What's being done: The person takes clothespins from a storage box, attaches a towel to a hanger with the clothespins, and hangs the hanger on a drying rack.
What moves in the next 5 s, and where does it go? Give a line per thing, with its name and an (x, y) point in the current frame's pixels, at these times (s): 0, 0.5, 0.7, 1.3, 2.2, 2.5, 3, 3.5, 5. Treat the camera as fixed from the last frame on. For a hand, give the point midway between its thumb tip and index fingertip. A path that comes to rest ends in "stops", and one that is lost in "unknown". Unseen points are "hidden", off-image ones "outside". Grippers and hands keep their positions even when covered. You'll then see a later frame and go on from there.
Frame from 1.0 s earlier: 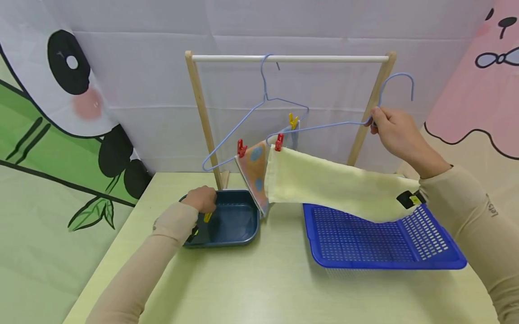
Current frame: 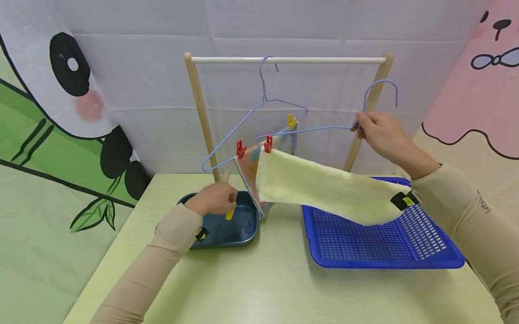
blue wire hanger: (353, 129) (352, 131) (349, 134) (346, 140) (342, 146) (340, 148) (338, 150) (336, 150) (333, 149)
pale yellow towel: (328, 188) (328, 190) (326, 190) (326, 196) (325, 207) (325, 209) (325, 212) (327, 216) (337, 231)
yellow clothespin: (230, 213) (242, 212) (249, 209) (268, 187) (294, 187) (301, 191) (307, 193) (318, 198) (351, 219)
left hand: (226, 206) (237, 204) (245, 202) (265, 187) (288, 185) (295, 189) (301, 191) (311, 195) (344, 217)
right hand: (346, 123) (345, 126) (342, 129) (333, 140) (333, 141) (330, 142) (328, 142) (324, 140) (321, 139)

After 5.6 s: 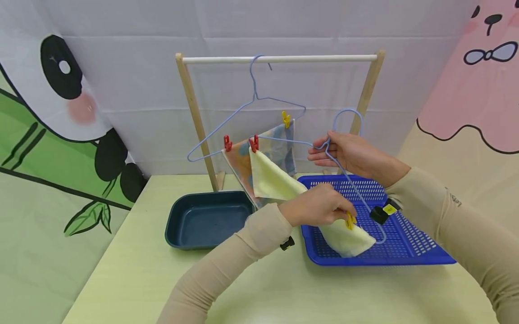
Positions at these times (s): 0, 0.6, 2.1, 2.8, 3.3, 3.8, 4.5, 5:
blue wire hanger: (324, 148) (325, 147) (329, 146) (331, 148) (332, 151) (331, 150) (326, 139) (320, 131)
pale yellow towel: (332, 232) (334, 235) (336, 236) (330, 211) (324, 200) (321, 197) (314, 183) (310, 184)
yellow clothespin: (350, 221) (354, 226) (356, 224) (371, 213) (378, 199) (379, 187) (378, 150) hidden
left hand: (345, 219) (348, 223) (348, 225) (322, 186) (282, 154) (279, 160) (275, 168) (274, 165)
right hand: (312, 139) (314, 138) (317, 136) (319, 141) (320, 144) (322, 150) (322, 141) (315, 130)

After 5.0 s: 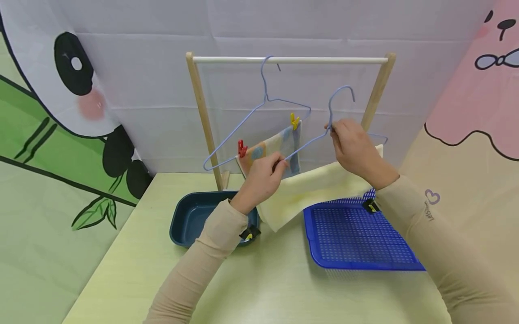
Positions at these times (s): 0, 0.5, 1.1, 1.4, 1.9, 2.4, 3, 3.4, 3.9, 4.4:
blue wire hanger: (328, 133) (316, 122) (308, 115) (306, 111) (312, 103) (318, 95) (322, 91) (323, 95) (326, 101) (326, 103)
pale yellow towel: (316, 185) (306, 185) (299, 181) (295, 176) (298, 168) (304, 159) (307, 155) (310, 157) (313, 160) (314, 161)
left hand: (281, 166) (269, 158) (261, 152) (258, 148) (267, 137) (275, 131) (283, 124) (284, 128) (290, 134) (294, 140)
right hand: (323, 132) (310, 124) (303, 118) (300, 114) (306, 105) (311, 97) (315, 92) (316, 97) (319, 103) (319, 103)

